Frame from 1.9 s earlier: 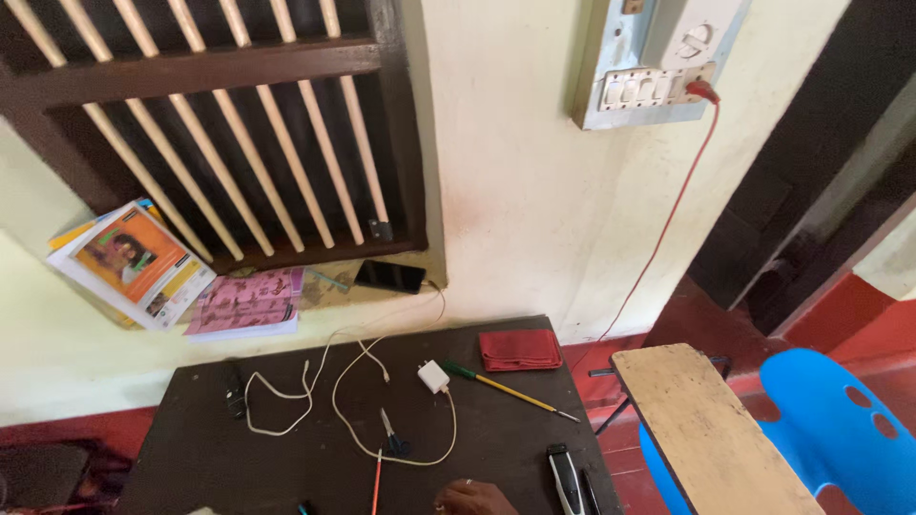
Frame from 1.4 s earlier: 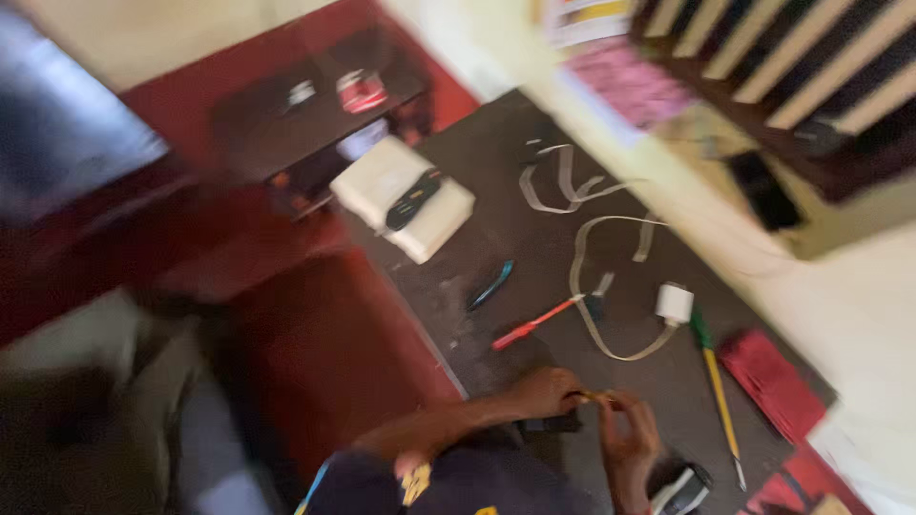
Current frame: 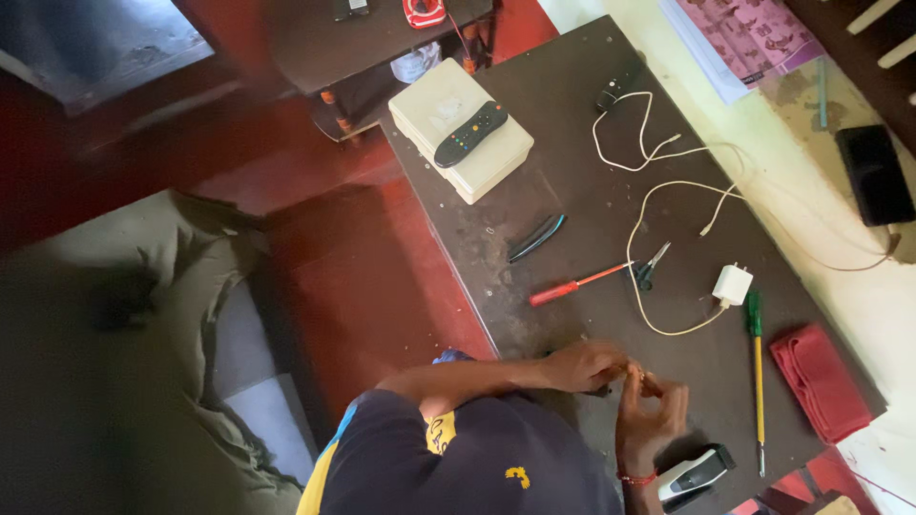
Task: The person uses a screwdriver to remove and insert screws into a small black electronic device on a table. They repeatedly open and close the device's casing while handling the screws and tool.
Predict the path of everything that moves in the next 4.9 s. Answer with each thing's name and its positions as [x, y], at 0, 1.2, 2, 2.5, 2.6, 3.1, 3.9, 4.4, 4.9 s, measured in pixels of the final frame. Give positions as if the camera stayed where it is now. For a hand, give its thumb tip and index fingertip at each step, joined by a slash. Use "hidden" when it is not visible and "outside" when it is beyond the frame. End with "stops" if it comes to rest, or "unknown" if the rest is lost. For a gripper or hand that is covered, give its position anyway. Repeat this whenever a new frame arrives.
right hand: [630, 369]/[646, 381] [640, 379]/[648, 362] [637, 373]/[650, 385] [641, 377]/[650, 364] [643, 378]/[650, 365] [645, 381]/[641, 360] [640, 379]/[647, 365] [641, 373]/[655, 373] [650, 379]/[656, 364]

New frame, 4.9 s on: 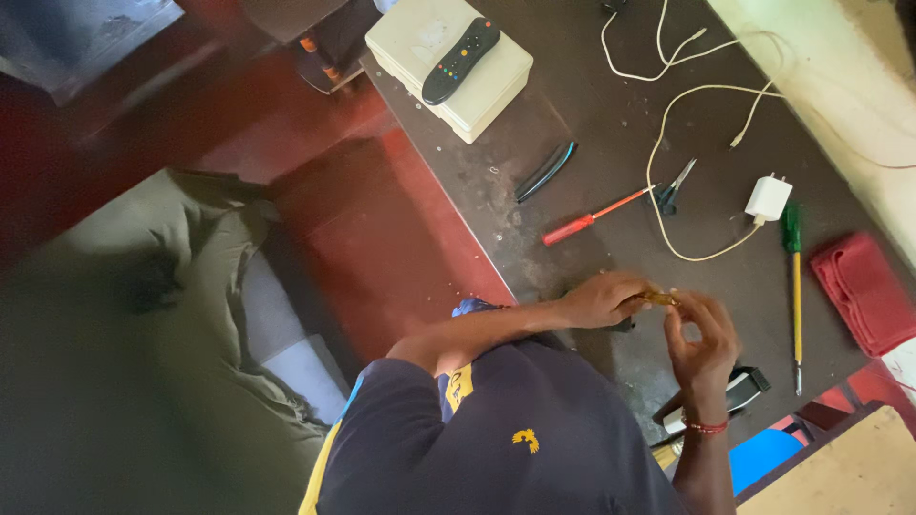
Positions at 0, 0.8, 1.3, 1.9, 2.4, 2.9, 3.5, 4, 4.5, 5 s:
right hand: [670, 310]/[676, 294] [656, 312]/[670, 302] [653, 299]/[671, 303] [655, 300]/[663, 287] [670, 303]/[671, 289] [651, 310]/[664, 295] [664, 309]/[660, 296] [644, 310]/[660, 305] [655, 313]/[660, 300] [648, 309]/[664, 302]

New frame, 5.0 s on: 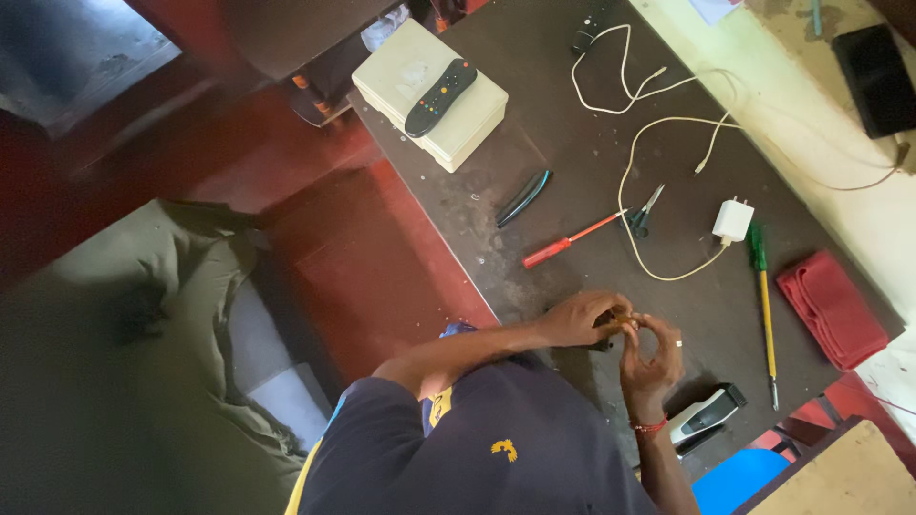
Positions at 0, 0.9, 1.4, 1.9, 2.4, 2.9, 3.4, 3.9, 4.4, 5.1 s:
right hand: [625, 325]/[640, 318] [623, 326]/[630, 316] [624, 330]/[621, 320] [625, 324]/[636, 319] [619, 327]/[637, 322] [619, 324]/[632, 323] [629, 326]/[628, 315] [616, 321]/[630, 317] [634, 325]/[646, 314] [631, 317]/[633, 308]

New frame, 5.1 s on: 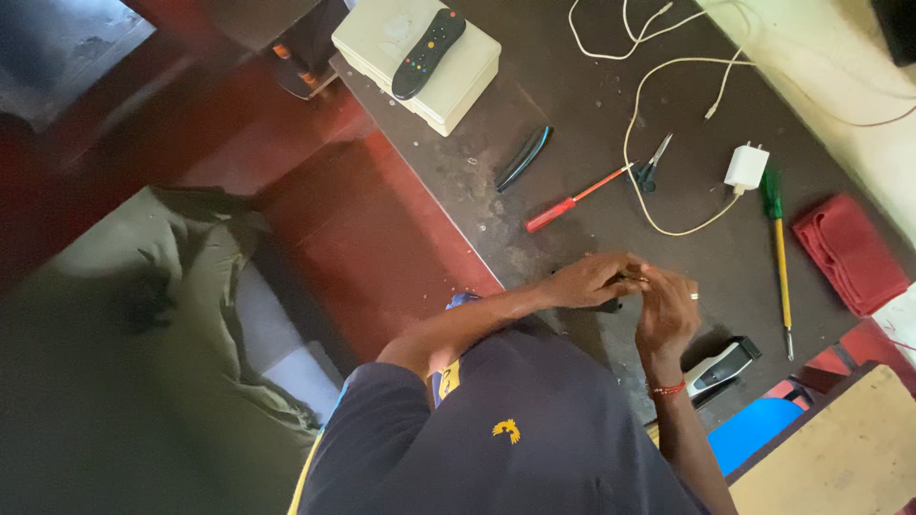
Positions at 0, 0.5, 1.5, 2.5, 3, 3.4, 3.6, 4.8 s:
small black electronic device with red tab: [605, 303] [604, 287] [605, 282] [614, 298] [627, 272] [634, 266] [640, 267] [625, 300]
left hand: [633, 289]/[641, 271] [625, 270]/[633, 261] [630, 267]/[626, 254] [651, 273]/[647, 269] [668, 263]/[669, 244] [676, 255]/[671, 240] [667, 260]/[661, 245] [645, 283]/[648, 268]
right hand: [643, 279]/[644, 270] [631, 272]/[645, 260] [631, 271]/[645, 257] [650, 280]/[670, 279] [661, 288]/[663, 274] [653, 272]/[659, 266] [667, 268]/[673, 260] [649, 287]/[663, 272]

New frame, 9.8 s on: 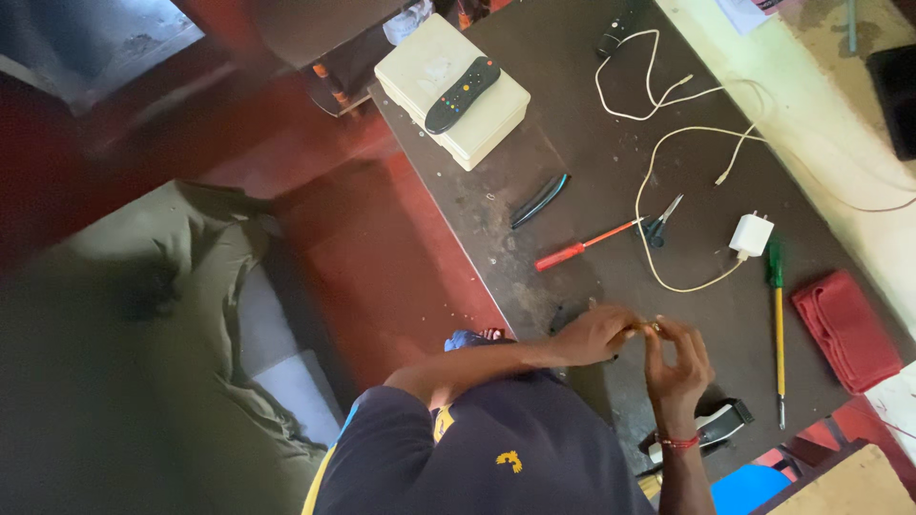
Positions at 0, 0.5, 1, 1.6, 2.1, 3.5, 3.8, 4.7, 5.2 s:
small black electronic device with red tab: [613, 349] [611, 349] [611, 350] [615, 340] [612, 341] [619, 309] [619, 309] [624, 295] [623, 300]
small amber-handled screwdriver: [647, 326] [640, 329] [639, 326] [639, 321] [635, 322] [641, 303] [643, 301] [676, 341] [652, 330]
left hand: [632, 335]/[640, 325] [626, 336]/[638, 324] [627, 332]/[640, 324] [633, 334]/[644, 316] [641, 334]/[638, 322] [639, 313]/[641, 292] [637, 311]/[642, 293] [615, 322]/[634, 269] [620, 330]/[641, 278]
right hand: [648, 332]/[659, 321] [641, 337]/[651, 322] [647, 334]/[649, 322] [646, 329]/[660, 322] [639, 330]/[651, 319] [636, 306]/[649, 299] [648, 311]/[657, 291] [648, 333]/[681, 300] [618, 331]/[648, 294]

